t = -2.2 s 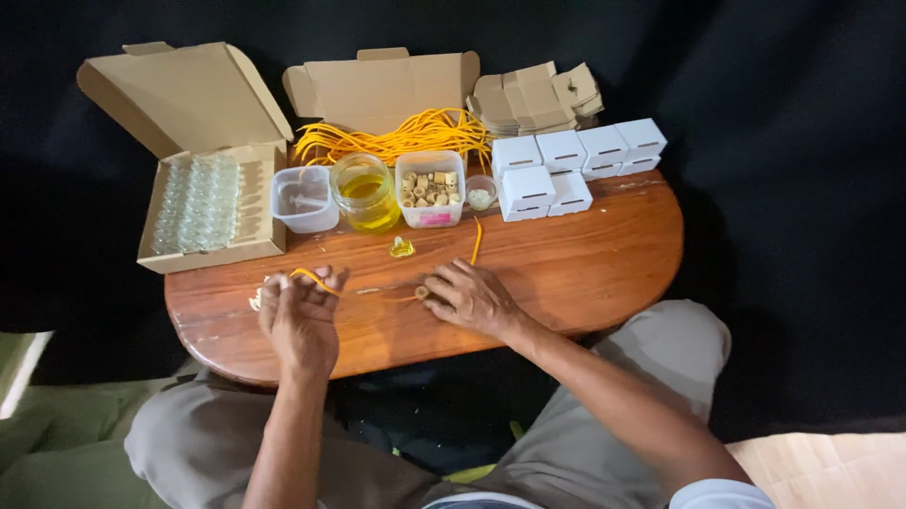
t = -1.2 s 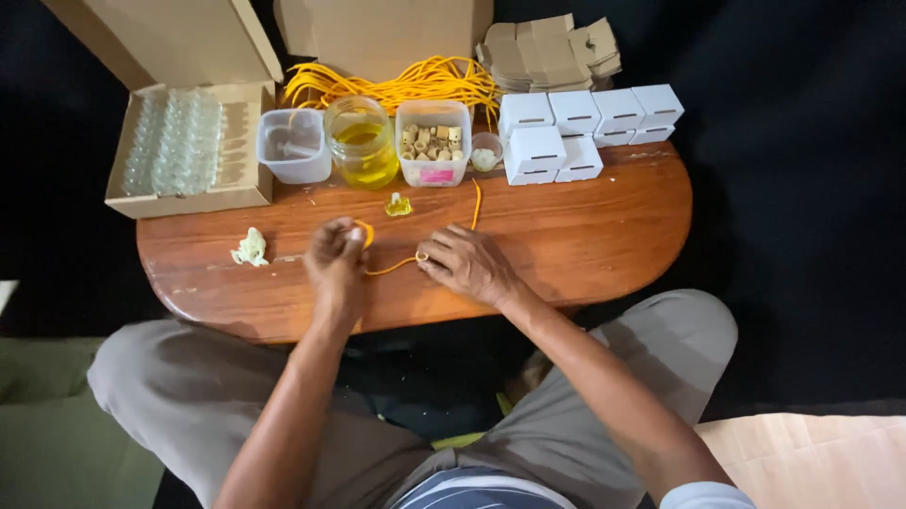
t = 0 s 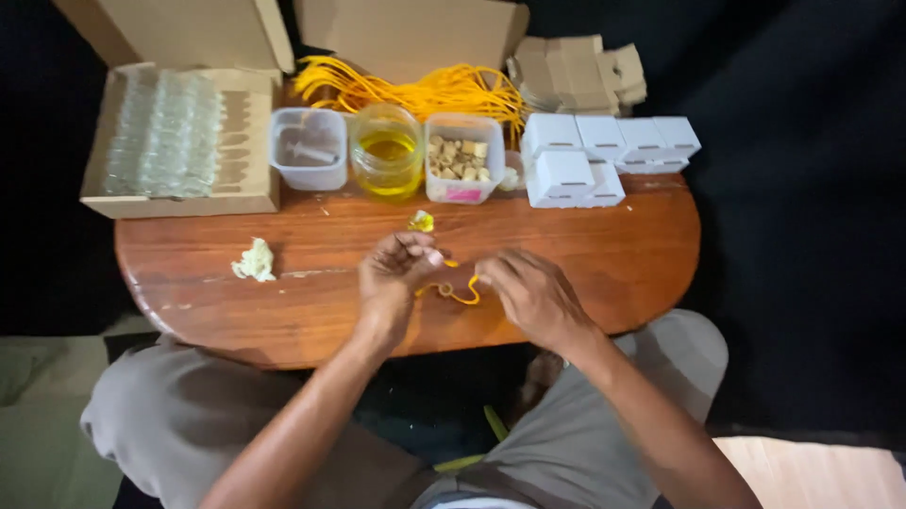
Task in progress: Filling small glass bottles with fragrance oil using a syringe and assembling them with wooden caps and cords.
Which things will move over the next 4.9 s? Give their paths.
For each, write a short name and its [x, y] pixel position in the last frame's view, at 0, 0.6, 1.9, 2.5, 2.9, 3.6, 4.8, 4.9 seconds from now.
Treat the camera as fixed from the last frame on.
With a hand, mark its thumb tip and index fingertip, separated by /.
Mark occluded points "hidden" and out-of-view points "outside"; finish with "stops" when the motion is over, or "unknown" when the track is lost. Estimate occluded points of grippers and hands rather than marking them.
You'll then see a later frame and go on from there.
orange cord: [460, 298] [441, 285] [481, 280] [475, 275] [466, 282] [475, 261] [493, 266] [492, 269]
wooden bottle cap: [444, 290] [432, 302] [397, 300] hidden hidden hidden [487, 244] [485, 246]
small glass bottle of yellow oil: [422, 222] [422, 222] [422, 222] [422, 222] [422, 222] [422, 222] [460, 273] [463, 273]
left hand: [444, 255]/[433, 241] [437, 260]/[428, 246] [408, 271]/[414, 278] [419, 253]/[421, 265] [450, 256]/[455, 249] [449, 247]/[445, 226] [468, 281]/[465, 265] [471, 284]/[469, 266]
right hand: [484, 275]/[480, 277] [436, 292]/[433, 274] [552, 270]/[557, 295] [546, 268]/[544, 284] [447, 299]/[449, 252] [446, 274]/[439, 252] [489, 249]/[476, 234] [487, 250]/[473, 238]

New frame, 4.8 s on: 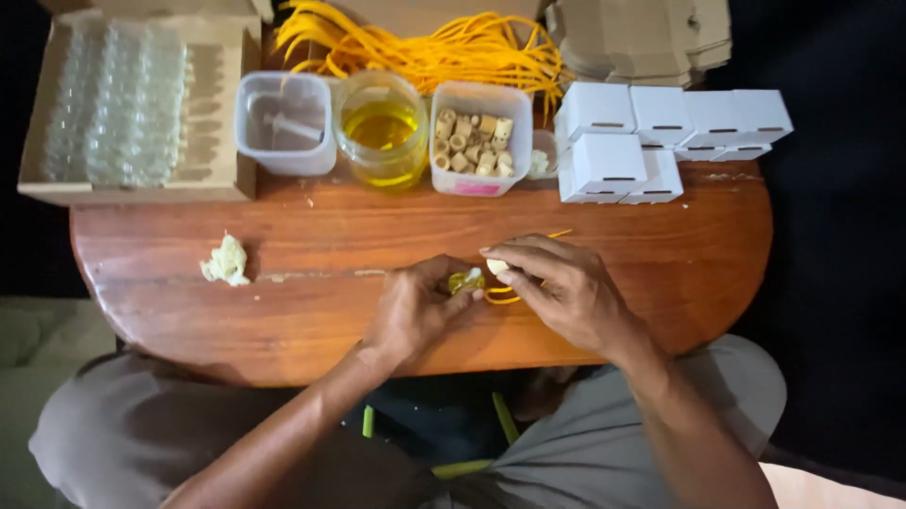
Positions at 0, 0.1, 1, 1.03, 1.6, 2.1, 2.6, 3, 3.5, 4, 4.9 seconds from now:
orange cord: [503, 296] [501, 297] [506, 310] [507, 310] [504, 315] [503, 304] [505, 290] [510, 284] [505, 274] [506, 284] [509, 287]
wooden bottle cap: [497, 266] [495, 268] [499, 266] [499, 269] [493, 283] stops
right hand: [499, 271]/[484, 252] [497, 273]/[479, 256] [502, 276]/[484, 244] [502, 278]/[484, 248] [498, 287]/[483, 273] [487, 311]/[474, 256] [495, 286]/[479, 265] [483, 288]/[485, 265] [519, 287]/[483, 263] [490, 294]/[497, 281] [484, 299]/[477, 271]

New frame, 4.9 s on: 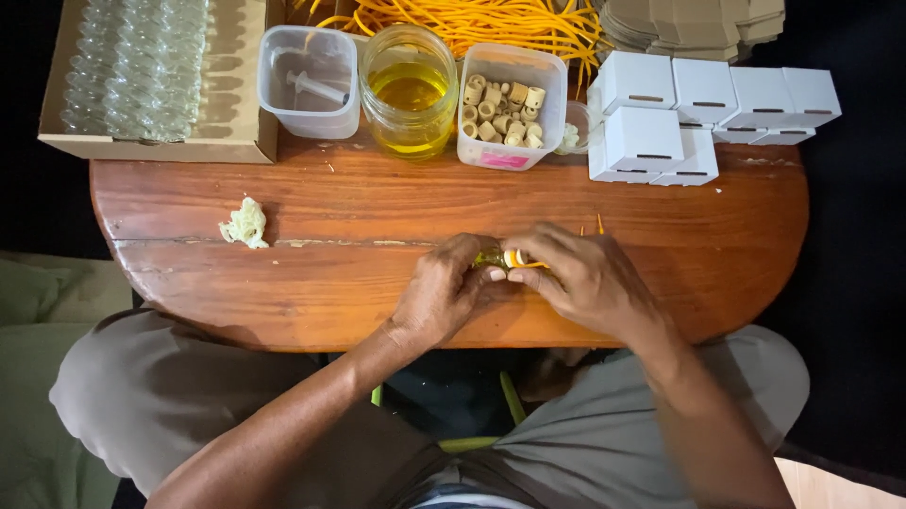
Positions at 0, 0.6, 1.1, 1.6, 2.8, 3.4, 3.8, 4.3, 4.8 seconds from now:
orange cord: [532, 263] [531, 253] [548, 207] [519, 218] [471, 207] [443, 172] [443, 249] [459, 248] [460, 280]
wooden bottle cap: [512, 259] [507, 254] [480, 219] [454, 214] [444, 201] [457, 199] [465, 198] [469, 225] [473, 214]
small glass bottle of yellow oil: [488, 259] [483, 257] [455, 226] [436, 217] hidden [428, 209] [443, 213] stops
left hand: [504, 267]/[498, 251] [503, 266]/[497, 243] [465, 237]/[462, 216] [444, 227]/[449, 207] [462, 222]/[456, 214] [438, 193]/[439, 179] [439, 230]/[438, 153] [467, 248]/[464, 169] [461, 245]/[452, 157]
right hand: [506, 274]/[500, 245] [513, 272]/[502, 220] [600, 195]/[592, 214] [580, 212]/[573, 213] [481, 165]/[479, 171] [461, 217]/[465, 197] [454, 204]/[452, 186] [480, 227]/[449, 215] [465, 220]/[476, 220]

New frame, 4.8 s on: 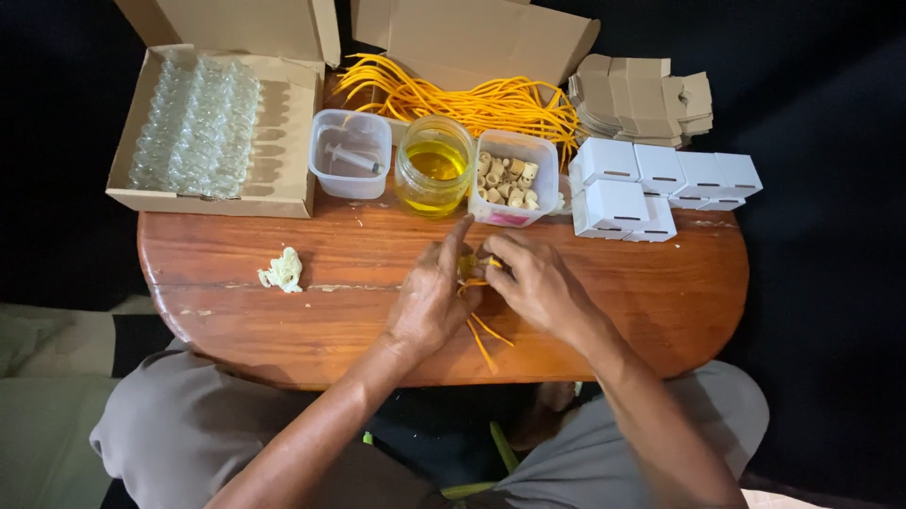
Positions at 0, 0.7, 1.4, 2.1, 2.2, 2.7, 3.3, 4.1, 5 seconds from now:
orange cord: [477, 320] [473, 313] [476, 245] [530, 272] [524, 267] [468, 297] [476, 283] [469, 315] [483, 314]
wooden bottle cap: [490, 263] [478, 257] [511, 235] [574, 271] [584, 273] [514, 280] [507, 289] [499, 300] [495, 301]
small glass bottle of yellow oil: [466, 264] [459, 261] [448, 250] stops
left hand: [474, 290]/[468, 217] [469, 281]/[464, 221] [467, 264]/[456, 224] [486, 290]/[488, 296] [464, 279]/[467, 283] [491, 302]/[493, 296] [481, 275]/[484, 265] [467, 271]/[480, 272] [478, 276]/[487, 286]
right hand: [483, 268]/[492, 268] [466, 276]/[469, 247] [502, 255]/[505, 228] [578, 268]/[571, 251] [589, 267]/[579, 255] [491, 305]/[486, 294] [488, 302]/[481, 309] [511, 172]/[518, 174] [509, 174]/[507, 163]

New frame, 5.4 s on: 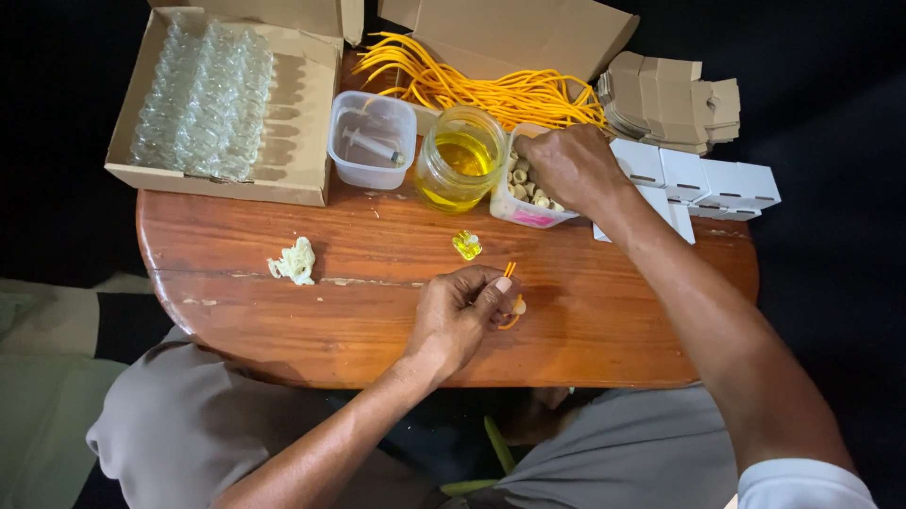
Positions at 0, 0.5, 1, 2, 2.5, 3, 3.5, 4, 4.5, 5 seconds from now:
orange cord: [507, 317] [507, 312] [508, 310] [520, 286] [529, 298] [532, 297] [544, 312] [556, 326] [614, 320] [599, 347]
small wooden bead: hidden hidden hidden [535, 271] [537, 288] [531, 296] [550, 318] [572, 322] [566, 327] [560, 332]
left hand: [506, 280]/[515, 288] [507, 284]/[515, 292] [509, 288]/[515, 296] [518, 291]/[525, 296] [519, 311]/[529, 312] [522, 305]/[532, 305] [539, 307]/[541, 301] [556, 338]/[567, 299] [547, 341]/[549, 335] [541, 347]/[542, 339]
right hand: [540, 168]/[526, 153] [543, 164]/[532, 160] [537, 166]/[531, 166] [535, 280]/[532, 261] [536, 292]/[531, 280] [524, 303]/[526, 287] [552, 313]/[553, 309] [579, 314]/[583, 314] [683, 298]/[683, 303] [654, 311]/[657, 297]

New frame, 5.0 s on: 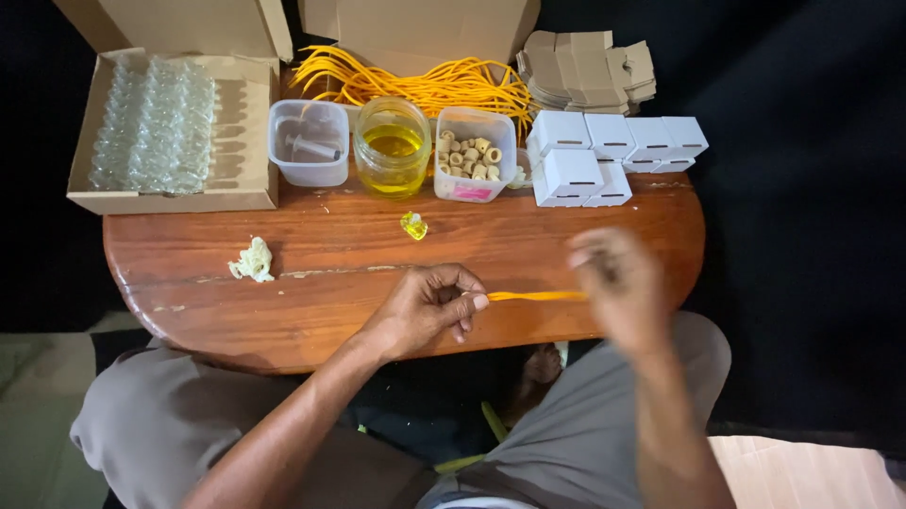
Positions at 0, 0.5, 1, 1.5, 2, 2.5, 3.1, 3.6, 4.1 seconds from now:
orange cord: [535, 296] [494, 322] [506, 292] [505, 298] [531, 307] [519, 302] [513, 308] [510, 290] [495, 272]
small wooden bead: [485, 281] [484, 288] [487, 289] [487, 297] [492, 301] [492, 304] [489, 305] [488, 286] [482, 273]
left hand: [482, 303]/[485, 298] [479, 300]/[467, 251] [480, 301]/[478, 257] [478, 304]/[478, 277] [484, 310]/[485, 296] [495, 314]/[488, 305] [484, 310]/[486, 264] [482, 299]/[476, 256] [486, 289]/[482, 269]
right hand: [578, 254]/[578, 241] [488, 289]/[481, 280] [490, 290]/[489, 283] [497, 301]/[494, 299] [494, 296]/[502, 305] [501, 302]/[498, 301] [497, 307]/[482, 295] [490, 295]/[491, 280] [486, 267]/[486, 271]

